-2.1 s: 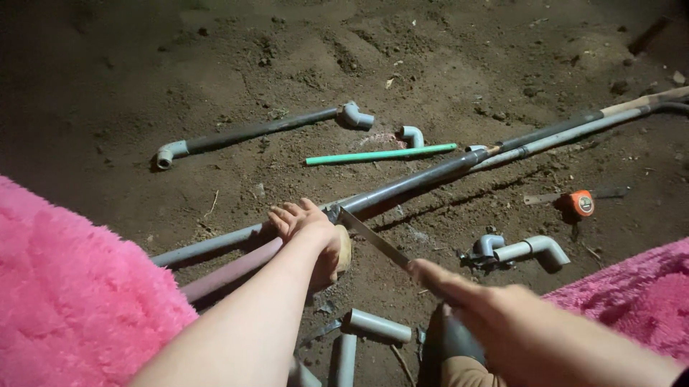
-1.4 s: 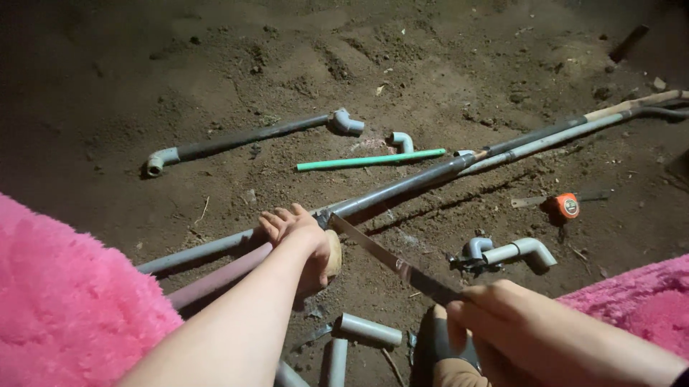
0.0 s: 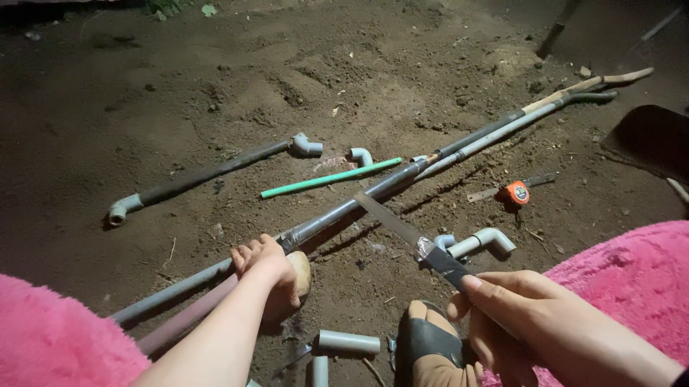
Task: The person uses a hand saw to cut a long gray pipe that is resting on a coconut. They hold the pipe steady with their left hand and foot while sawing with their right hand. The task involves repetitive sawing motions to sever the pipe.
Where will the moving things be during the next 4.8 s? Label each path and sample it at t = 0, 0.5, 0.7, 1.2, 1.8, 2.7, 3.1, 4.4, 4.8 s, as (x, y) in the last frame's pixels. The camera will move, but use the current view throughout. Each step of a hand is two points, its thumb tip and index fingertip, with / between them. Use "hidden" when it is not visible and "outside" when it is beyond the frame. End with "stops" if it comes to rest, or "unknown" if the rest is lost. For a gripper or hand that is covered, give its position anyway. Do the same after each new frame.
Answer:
hand saw blade with black taped handle: (424, 248) (423, 249) (422, 250) (421, 250) (373, 181) (348, 233) (410, 255) (347, 231) (357, 222)
long dark gray pipe with pinkish section: (306, 231) (305, 231) (305, 231) (305, 231) (307, 229) (308, 231) (307, 230) (324, 217) (336, 242)
left hand: (301, 301)/(258, 240) (301, 301)/(259, 243) (302, 301)/(259, 241) (301, 300)/(257, 238) (305, 303)/(251, 238) (299, 258)/(269, 243) (296, 257)/(283, 239) (284, 205)/(283, 237) (311, 227)/(304, 260)
right hand: (460, 281)/(449, 321) (455, 280)/(448, 327) (454, 280)/(447, 328) (452, 285)/(445, 322) (397, 212)/(391, 258) (363, 262)/(362, 289) (387, 274)/(376, 274) (356, 194)/(331, 224) (346, 213)/(345, 220)

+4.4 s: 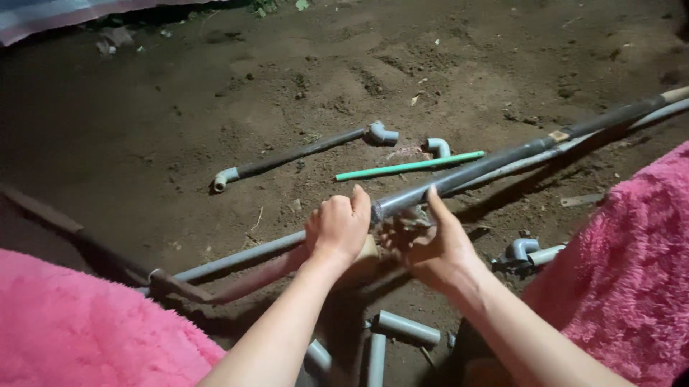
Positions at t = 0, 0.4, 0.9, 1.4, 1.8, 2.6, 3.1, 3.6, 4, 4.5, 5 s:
hand saw blade with black taped handle: (418, 218) (429, 211) (443, 203) (456, 194) (449, 192) (463, 204) (471, 211) (471, 203) (469, 202) (461, 207) (454, 211)
long dark gray pipe with pinkish section: (396, 202) (405, 229) (420, 244) (425, 237) (426, 231) (428, 270) (420, 263) (425, 263) (426, 265) (406, 230) (376, 217)
left hand: (360, 186)/(355, 217) (383, 209)/(373, 241) (387, 226)/(377, 256) (386, 219)/(377, 250) (426, 244)/(412, 274) (422, 299)/(403, 288) (412, 293)/(393, 285) (412, 286)/(403, 284) (414, 288)/(399, 283) (380, 268)/(380, 256) (343, 239)/(332, 232)
right hand: (431, 183)/(402, 211) (417, 202)/(416, 209) (420, 205)/(421, 219) (426, 196)/(434, 210) (418, 193)/(424, 209) (435, 227)/(434, 240) (435, 222)/(439, 225) (440, 222)/(443, 222) (439, 223)/(444, 222) (427, 197)/(416, 208) (421, 229)/(403, 244)

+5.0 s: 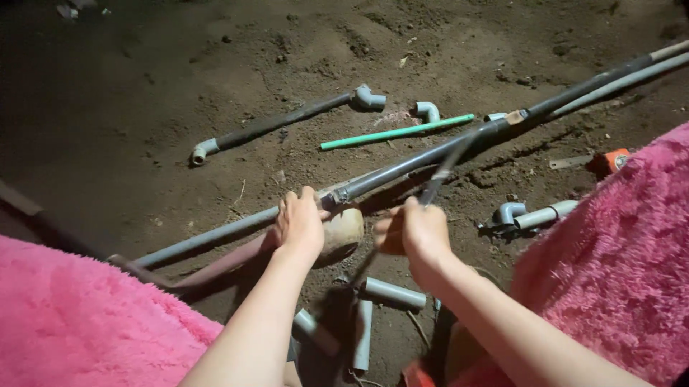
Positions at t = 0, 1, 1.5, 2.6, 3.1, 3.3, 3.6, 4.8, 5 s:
hand saw blade with black taped handle: (439, 177) (367, 226) (372, 231) (379, 232) (350, 208) (348, 201) (350, 199) (368, 224) (368, 222)
left hand: (326, 211)/(315, 203) (338, 239)/(298, 184) (338, 242)/(302, 181) (347, 230)/(295, 185) (353, 239)/(305, 189) (346, 228)/(308, 192) (316, 185)/(309, 202) (289, 183)/(277, 170) (287, 180)/(277, 169)
right hand: (405, 197)/(388, 213) (402, 271)/(375, 224) (391, 264)/(403, 279) (411, 276)/(404, 266) (370, 253)/(369, 271) (356, 230)/(354, 248) (350, 228)/(357, 238) (388, 262)/(403, 277) (385, 250)/(401, 264)

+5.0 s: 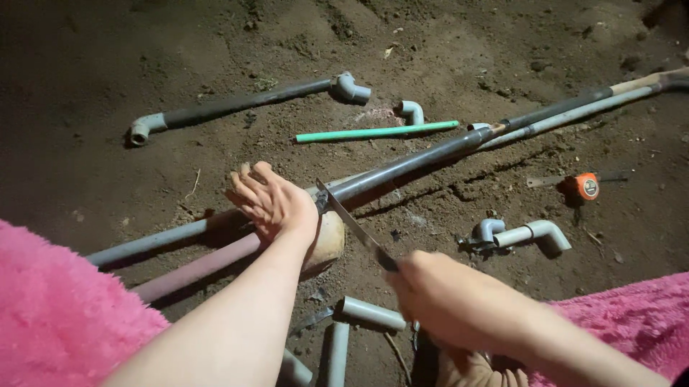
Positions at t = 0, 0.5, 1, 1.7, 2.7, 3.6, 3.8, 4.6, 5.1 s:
hand saw blade with black taped handle: (374, 247) (360, 247) (353, 234) (356, 233) (368, 242) (346, 219) (364, 240) (349, 224) (369, 248)
left hand: (266, 182)/(253, 166) (260, 181)/(245, 167) (272, 186)/(268, 168) (273, 198)/(263, 186) (273, 197)/(260, 181) (268, 196)/(260, 177) (271, 196)/(254, 177) (265, 197)/(258, 175) (273, 197)/(257, 177)
right hand: (394, 283)/(412, 300) (384, 286)/(392, 299) (381, 285)/(386, 302) (374, 262)/(378, 274) (386, 274)/(395, 285) (369, 248)/(362, 260) (378, 268)/(380, 276) (369, 258)/(375, 271) (383, 283)/(394, 296)

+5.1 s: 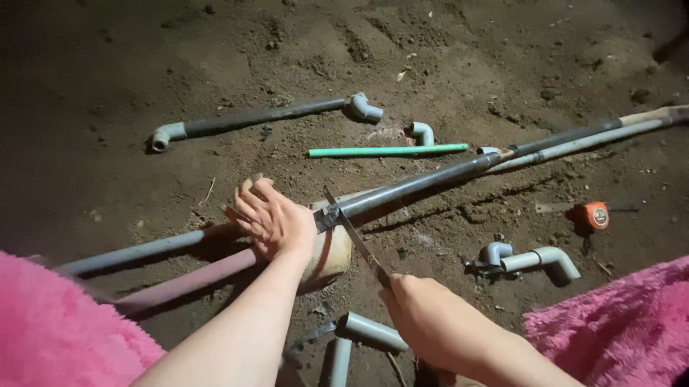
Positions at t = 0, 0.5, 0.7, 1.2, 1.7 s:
hand saw blade with black taped handle: (372, 262) (367, 254) (357, 243) (362, 248) (369, 259)
right hand: (384, 298)/(395, 312) (382, 289)/(382, 293) (370, 276)/(373, 289) (374, 282)/(378, 294) (380, 293)/(389, 306)

